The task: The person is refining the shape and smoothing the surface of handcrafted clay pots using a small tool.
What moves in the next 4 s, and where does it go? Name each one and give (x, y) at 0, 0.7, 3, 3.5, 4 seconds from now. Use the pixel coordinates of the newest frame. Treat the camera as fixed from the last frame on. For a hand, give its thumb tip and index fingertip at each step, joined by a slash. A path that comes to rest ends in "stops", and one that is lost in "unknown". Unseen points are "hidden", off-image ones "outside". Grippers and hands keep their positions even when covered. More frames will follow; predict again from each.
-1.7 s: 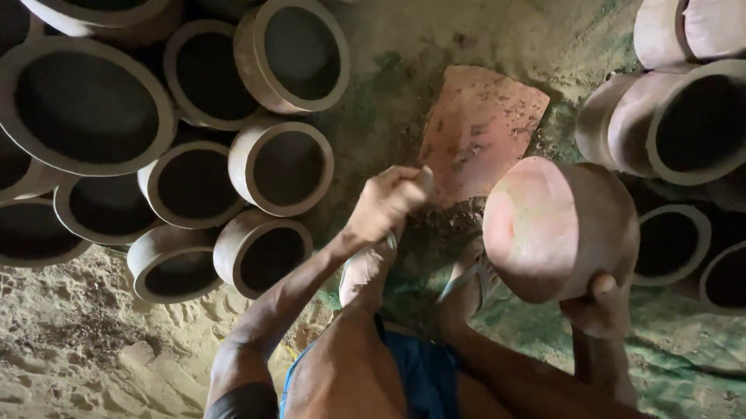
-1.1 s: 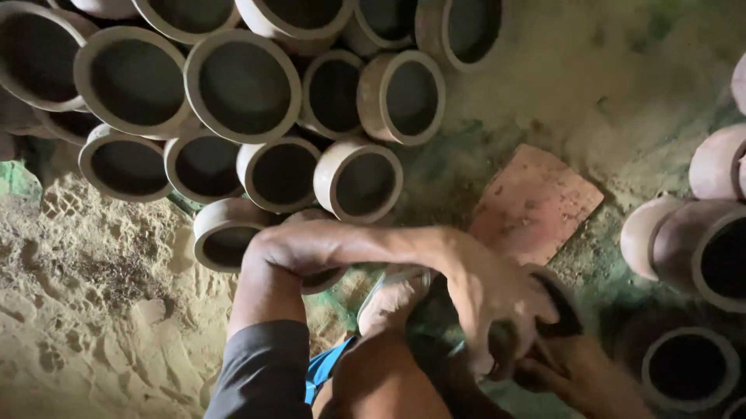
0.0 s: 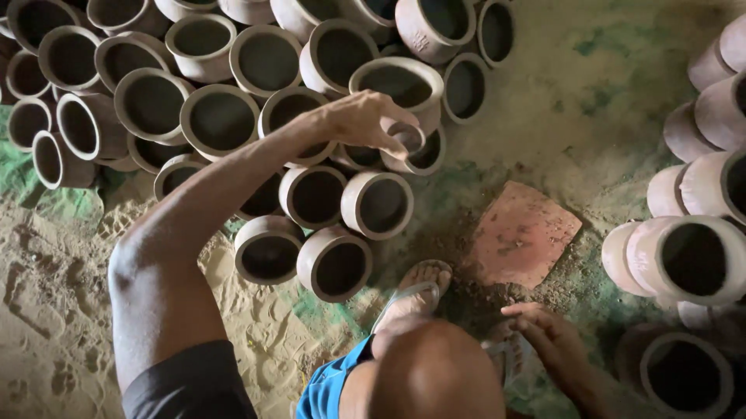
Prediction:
small ring-shaped scraping tool: (403, 139) (494, 310) (472, 284) stops
wide clay pot: (396, 93) (501, 269) hidden (569, 340) (572, 343)
small clay pot: (335, 264) (335, 264) (319, 279) (328, 278) (328, 278)
left hand: (399, 159)/(412, 128) (470, 315)/(503, 307) (345, 316)/(353, 290) (369, 262)/(382, 235) (376, 249)/(374, 251)
right hand: (522, 322)/(509, 318) (494, 325)/(500, 311) unknown

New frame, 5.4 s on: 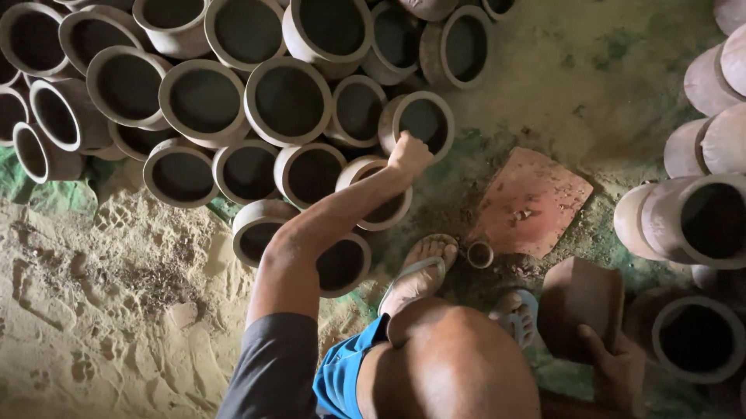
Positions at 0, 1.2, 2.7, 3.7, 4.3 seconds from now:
wide clay pot: (580, 308) (384, 47) (550, 230) (406, 39) (443, 38)
left hand: (412, 164)/(414, 164) (370, 87)/(367, 86) (510, 213)/(536, 225) (390, 83)/(385, 79) (420, 88)/(411, 74)
right hand: (583, 331)/(583, 325) (528, 295)/(526, 289) (648, 241)/(596, 213) (539, 292)/(516, 271) (561, 301)/(548, 282)

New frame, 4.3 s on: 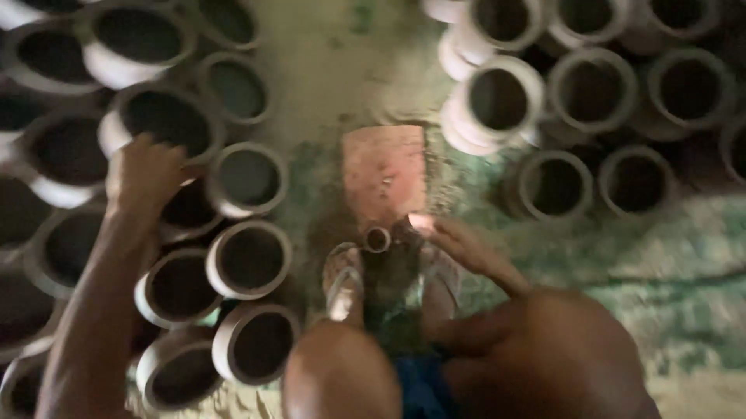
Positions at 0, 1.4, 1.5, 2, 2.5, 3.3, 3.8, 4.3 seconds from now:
wide clay pot: (163, 126) (158, 157) (158, 155) (161, 161) (286, 179) (293, 250) (232, 337) (211, 344)
small clay pot: (247, 179) (247, 179) (247, 179) (247, 179) (247, 179) (247, 179) (225, 206) (232, 202)
left hand: (187, 174)/(170, 170) (184, 206)/(163, 197) (184, 206)/(162, 198) (180, 207)/(162, 200) (204, 190)/(240, 188) (286, 295)/(282, 283) (239, 370)/(234, 375) (211, 368)/(205, 375)
right hand: (429, 229)/(415, 220) (583, 198)/(588, 188) (583, 202)/(584, 192) (566, 212)/(568, 197) (413, 189)/(401, 146) (343, 206)/(333, 180) (207, 257)/(214, 233) (222, 243)/(232, 236)

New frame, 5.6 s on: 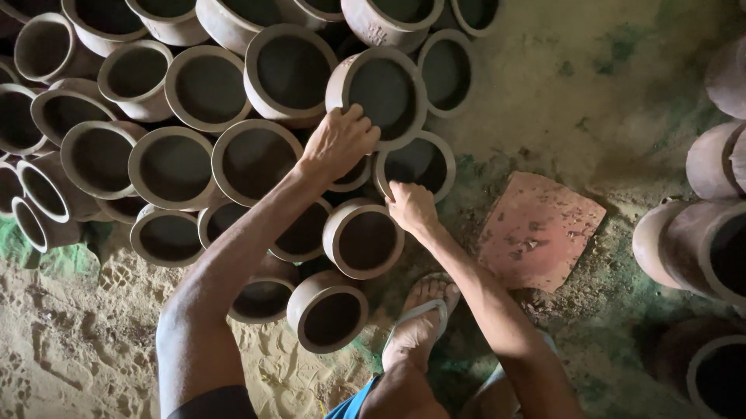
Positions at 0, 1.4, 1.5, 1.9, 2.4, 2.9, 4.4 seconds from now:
small ring-shaped scraping tool: (506, 295) (506, 295) (506, 295) (514, 280) (533, 284) (530, 270) (488, 265)
wide clay pot: (377, 95) (383, 81) stops
round clay pot: hidden outside outside outside outside outside (572, 243)
left hand: (367, 144)/(360, 140) (480, 291)/(514, 269) (481, 293)/(515, 271) (491, 289)/(510, 272) (512, 299)/(531, 266) (521, 269)/(522, 240) (462, 239)/(497, 270)
right hand: (386, 197)/(394, 196) (722, 361)/(743, 344) (743, 359)/outside outside outside outside (542, 286)/(545, 280)

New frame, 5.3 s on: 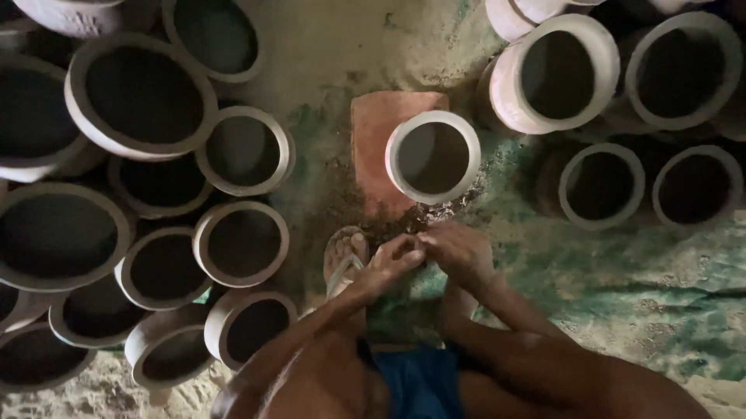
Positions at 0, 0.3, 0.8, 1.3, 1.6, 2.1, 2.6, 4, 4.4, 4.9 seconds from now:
small ring-shaped scraping tool: (413, 244) (418, 240) (421, 250) (421, 255) (429, 267) (422, 265) (428, 270) (368, 199) (374, 181) (390, 154)
left hand: (421, 252)/(426, 244) (431, 259)/(428, 232) (434, 270)/(420, 228) (427, 273)/(421, 229) (427, 281)/(438, 248) (417, 285)/(428, 248) (420, 287)/(435, 251) (376, 209)/(372, 184) (382, 186)/(372, 166) (401, 158)/(393, 139)
right hand: (425, 242)/(423, 237) (433, 236)/(433, 228) (436, 240)/(433, 232) (442, 250)/(436, 251) (431, 274)/(428, 274) (438, 261)/(427, 247) (439, 261)/(427, 252) (425, 212)/(421, 188) (399, 206)/(415, 196) (405, 201)/(419, 202)

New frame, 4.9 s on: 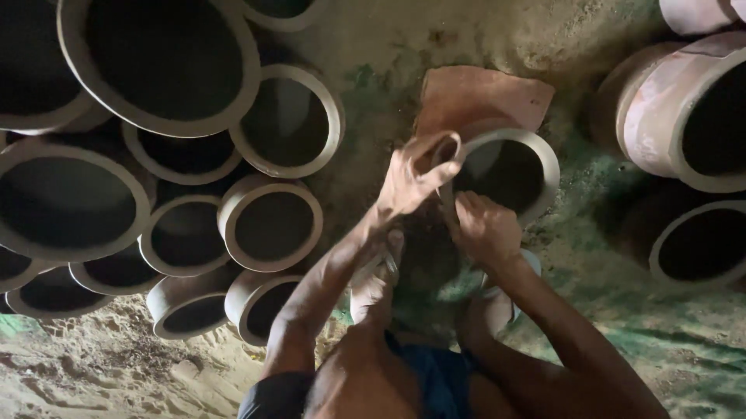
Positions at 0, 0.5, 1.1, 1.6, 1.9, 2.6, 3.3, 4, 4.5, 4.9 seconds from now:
small ring-shaped scraping tool: (441, 155) (460, 137) (393, 199) (449, 145) (553, 145) (424, 177) (575, 166) (424, 167) (543, 181) (513, 96)
round clay pot: (499, 177) (497, 177) (485, 177) (496, 182) (486, 189) (491, 180) (467, 201) (479, 184) (468, 205) (464, 193)
left hand: (453, 165)/(447, 133) (476, 158)/(477, 122) (409, 216)/(397, 182) (464, 159)/(458, 124) (547, 168)/(549, 136) (424, 186)/(420, 158) (532, 213)/(545, 179) (428, 177)/(424, 151) (539, 202)/(536, 179) (526, 126)/(534, 97)
right hand: (445, 207)/(461, 213) (443, 207)/(464, 211) (460, 230)/(465, 212) (439, 212)/(458, 216) (456, 229)/(458, 216) (430, 217)/(451, 217) (480, 233)/(478, 223) (436, 220)/(452, 230) (451, 243)/(456, 229) (436, 252)/(444, 228)

